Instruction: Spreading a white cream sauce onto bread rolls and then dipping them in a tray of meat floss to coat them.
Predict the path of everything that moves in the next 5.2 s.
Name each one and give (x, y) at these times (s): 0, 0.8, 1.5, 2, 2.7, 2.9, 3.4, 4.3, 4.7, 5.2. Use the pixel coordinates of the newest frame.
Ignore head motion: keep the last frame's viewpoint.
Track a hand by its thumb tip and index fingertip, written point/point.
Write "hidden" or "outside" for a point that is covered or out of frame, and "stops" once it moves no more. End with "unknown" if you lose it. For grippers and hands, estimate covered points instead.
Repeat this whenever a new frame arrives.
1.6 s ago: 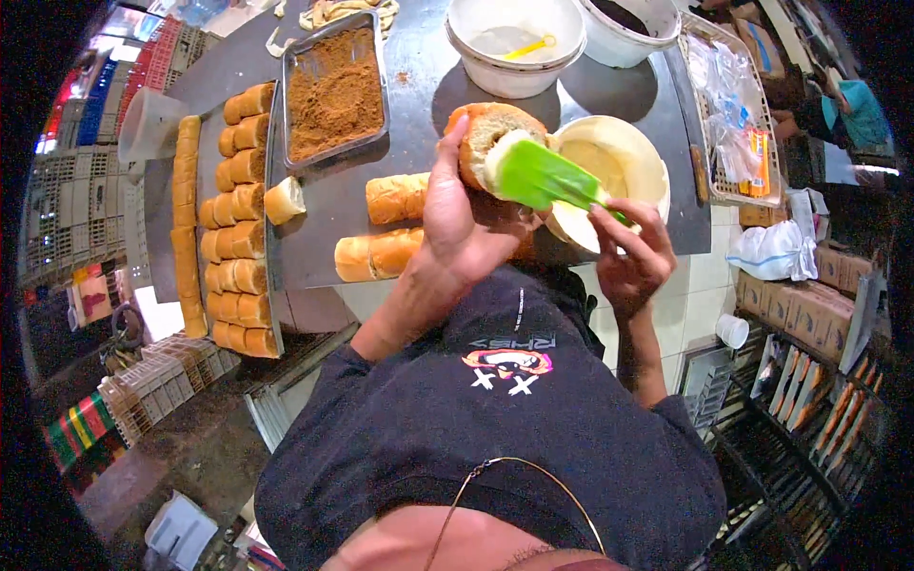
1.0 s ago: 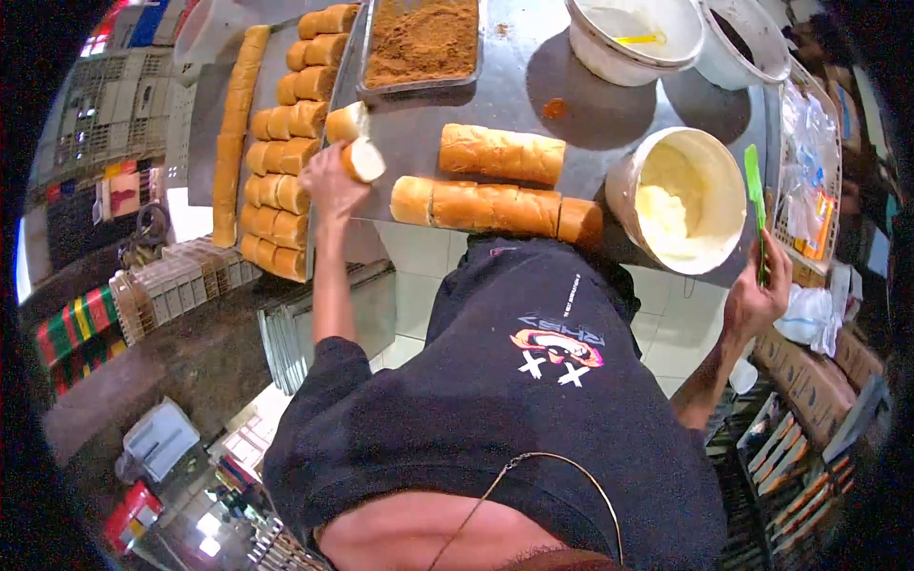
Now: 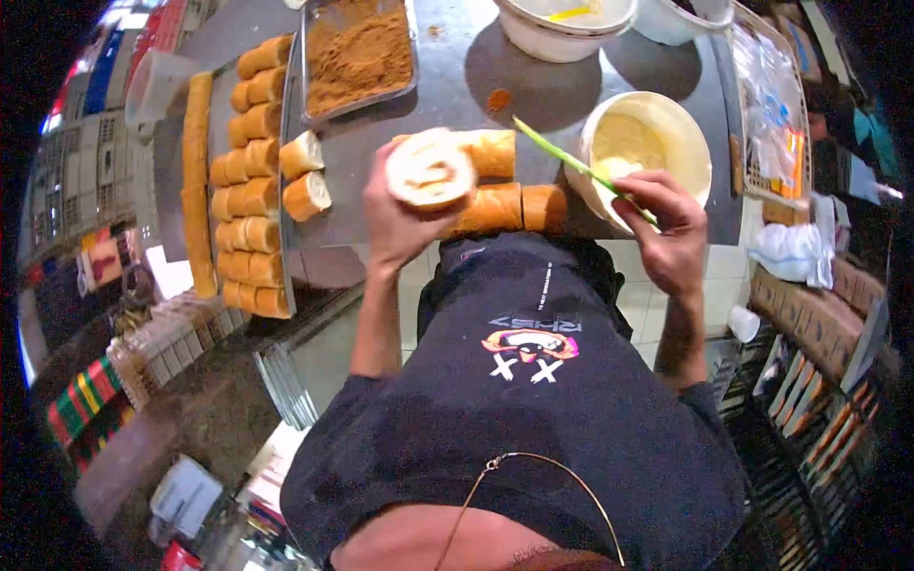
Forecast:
green spatula: (574, 163) (653, 137) (648, 154) (597, 169) (575, 121) (607, 137) (648, 103) (602, 183) (619, 154) (565, 157)
bread roll piece: (428, 171) (466, 169) (549, 139) (569, 166) (549, 104) (522, 92) (395, 125) (339, 156) stops
bread roll piece: (411, 161) (411, 161) (411, 161) (411, 161) (411, 161) (411, 161) (417, 159) (424, 158) (461, 127) (521, 147)
left hand: (468, 199)/(417, 139) (499, 212)/(426, 116) (583, 191)/(539, 91) (580, 208)/(555, 90) (488, 70)/(580, 72) (455, 67)/(541, 56) (357, 117)/(400, 99) (402, 167)/(411, 136) (487, 160)/(451, 96) (551, 198)/(535, 102)
right hand: (619, 206)/(613, 182) (679, 182)/(678, 164) (673, 211)/(677, 197) (652, 215)/(649, 198) (608, 182)/(613, 163) (637, 191)/(642, 177) (659, 166)/(669, 143) (634, 184)/(629, 182) (652, 206)/(655, 190) (625, 206)/(624, 191)

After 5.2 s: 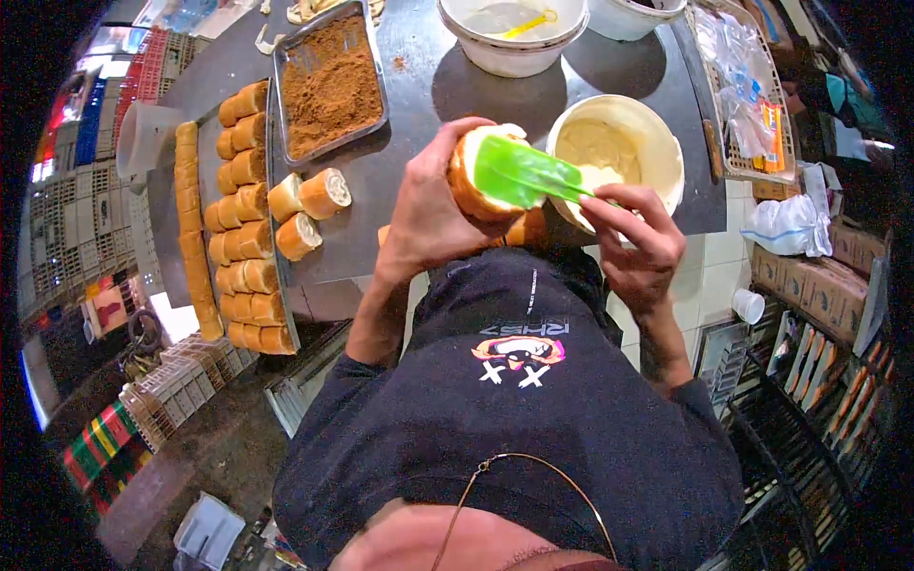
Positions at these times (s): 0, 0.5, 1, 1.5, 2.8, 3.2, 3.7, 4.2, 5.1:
green spatula: (531, 174) (592, 187) (582, 149) (527, 149) (532, 180) (536, 190) (596, 182) (579, 153) (601, 117)
bread roll piece: (486, 171) (437, 176) (511, 146) (500, 154) (339, 238) stops
bread roll piece: (401, 250) (401, 250) (401, 250) (401, 250) (419, 201) (455, 200) (429, 188) (459, 165) (373, 158)
left hand: (521, 215)/(495, 125) (457, 186)/(441, 144) (464, 108)/(544, 115) (455, 123)/(524, 117) (454, 222)/(403, 153) (496, 226)/(436, 122) (439, 202)/(434, 156) (406, 134)/(487, 125) (361, 147)/(374, 135)
right hand: (597, 213)/(591, 199) (624, 205)/(619, 202) (620, 197)/(628, 179) (580, 181)/(578, 171) (581, 214)/(576, 194) (603, 224)/(595, 211) (631, 197)/(630, 188) (624, 201)/(622, 178) (634, 175)/(633, 146)

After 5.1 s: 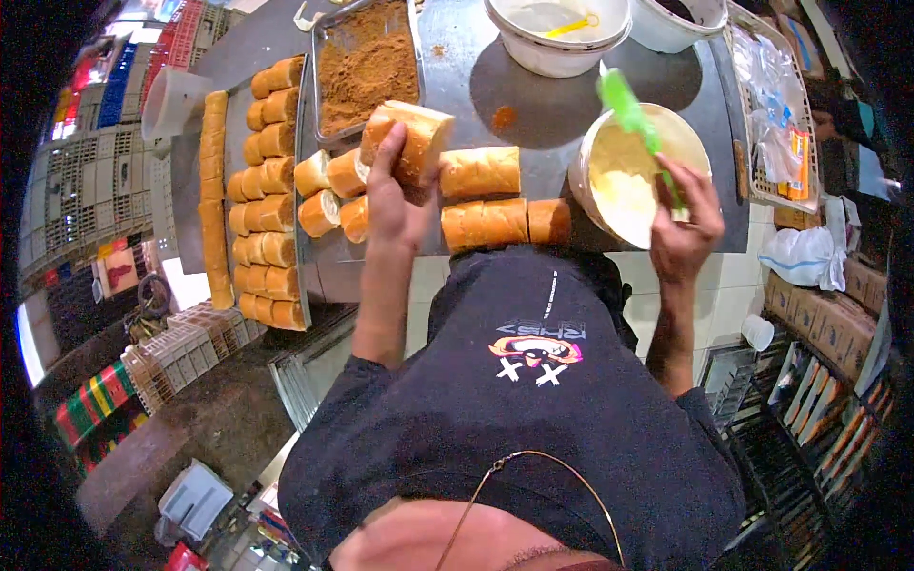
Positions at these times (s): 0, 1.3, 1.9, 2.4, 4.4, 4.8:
green spatula: (636, 123) (558, 168) (644, 148) (638, 185) (631, 177) (613, 182)
bread roll piece: (407, 140) (391, 158) stops
bread roll piece: (460, 173) (506, 141) (486, 173) (482, 159) (436, 138) (436, 138)
bread roll piece: (500, 168) hidden hidden hidden (521, 153) (535, 165)
left hand: (395, 129)/(408, 119) (535, 177)/(499, 105) (523, 212)/(479, 134) (453, 129)/(504, 128) (549, 190)/(524, 135) (555, 209)/(528, 101)
right hand: (664, 184)/(665, 154) (607, 225)/(597, 195) (677, 186)/(674, 171) (683, 218)/(681, 210) (660, 216)/(661, 202) (659, 229)/(658, 208)

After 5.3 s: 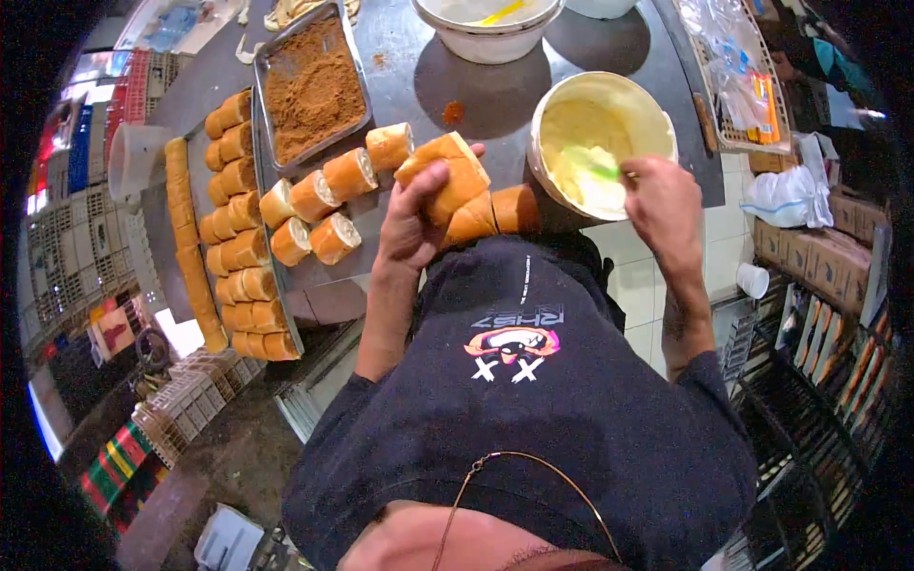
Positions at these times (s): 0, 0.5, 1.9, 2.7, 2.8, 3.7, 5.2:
green spatula: (594, 164) (577, 134) (621, 134) (516, 179) (543, 199) (595, 178) (635, 129)
bread roll piece: (443, 174) (479, 142) (368, 227) stops
bread roll piece: (447, 229) (447, 229) (411, 229) (479, 179) (469, 176) (426, 191) (401, 212)
left hand: (438, 163)/(454, 139) (421, 112)/(505, 110) (430, 259)/(428, 206) (513, 206)/(462, 138) (501, 206)/(448, 136) (391, 175)/(433, 156) (451, 247)/(460, 189)
right hand: (633, 174)/(630, 162) (622, 180)/(624, 154) (657, 168)/(658, 151) (591, 223)/(567, 202) (616, 229)/(590, 209) (636, 184)/(633, 177) (671, 163)/(671, 150)

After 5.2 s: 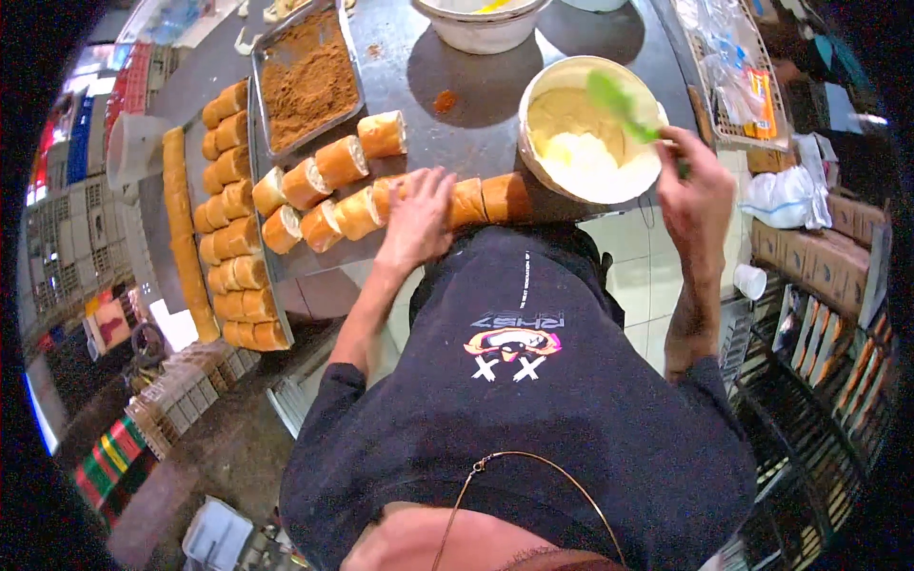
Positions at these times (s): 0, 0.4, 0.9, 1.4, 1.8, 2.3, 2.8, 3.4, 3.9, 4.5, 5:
green spatula: (626, 111) (580, 157) (545, 150) (597, 118) (588, 139) (577, 127) (611, 82) (564, 157) (547, 146) (565, 138) (581, 145)
bread roll piece: (463, 204) (458, 173) (477, 123) (464, 154) (435, 139) (468, 106) (433, 123) (426, 150) stops
bread roll piece: (506, 198) (506, 198) (506, 198) (506, 198) (506, 198) (506, 198) (506, 198) (514, 194) (482, 154) (491, 188) (445, 177)
left hand: (442, 236)/(451, 177) (450, 175)/(455, 152) (516, 162)/(470, 82) (505, 195)/(458, 119) (400, 115)/(460, 107) (411, 78)/(503, 69) (452, 143)/(422, 112) (500, 223)/(507, 179) (511, 184)/(471, 122) (507, 230)/(473, 143) (480, 181)/(460, 151)
right hand: (663, 145)/(662, 132) (612, 159)/(614, 156) (610, 195)/(597, 173) (637, 153)/(634, 140) (635, 160)/(633, 155) (626, 171)/(621, 151) (634, 142)/(640, 120) (598, 155)/(590, 146) (592, 183)/(589, 163) (615, 179)/(607, 161) (627, 159)/(624, 154)

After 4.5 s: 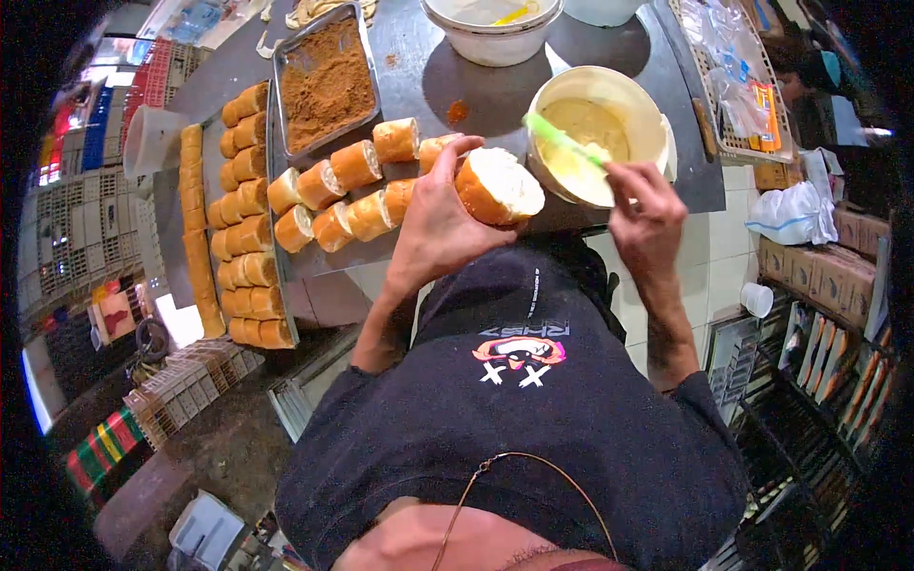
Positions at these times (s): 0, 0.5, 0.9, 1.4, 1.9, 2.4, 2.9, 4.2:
green spatula: (571, 144) (587, 153) (589, 127) (578, 112) (589, 143) (619, 138) (632, 159) (632, 159)
bread roll piece: (498, 187) (454, 177) (526, 128) (538, 150) (484, 155) (468, 164) (478, 206) (517, 191)
left hand: (514, 230)/(483, 146) (489, 181)/(470, 153) (474, 86)/(567, 94) (504, 118)/(559, 113) (514, 173)/(444, 127) (478, 184)/(419, 140) (468, 211)/(469, 186) (275, 316)/(258, 311)
right hand: (618, 183)/(610, 166) (631, 165)/(629, 162) (626, 178)/(631, 162) (623, 152)/(623, 141) (664, 168)/(650, 156) (685, 166)/(665, 148) (657, 161)/(660, 132) (339, 85)/(376, 73)

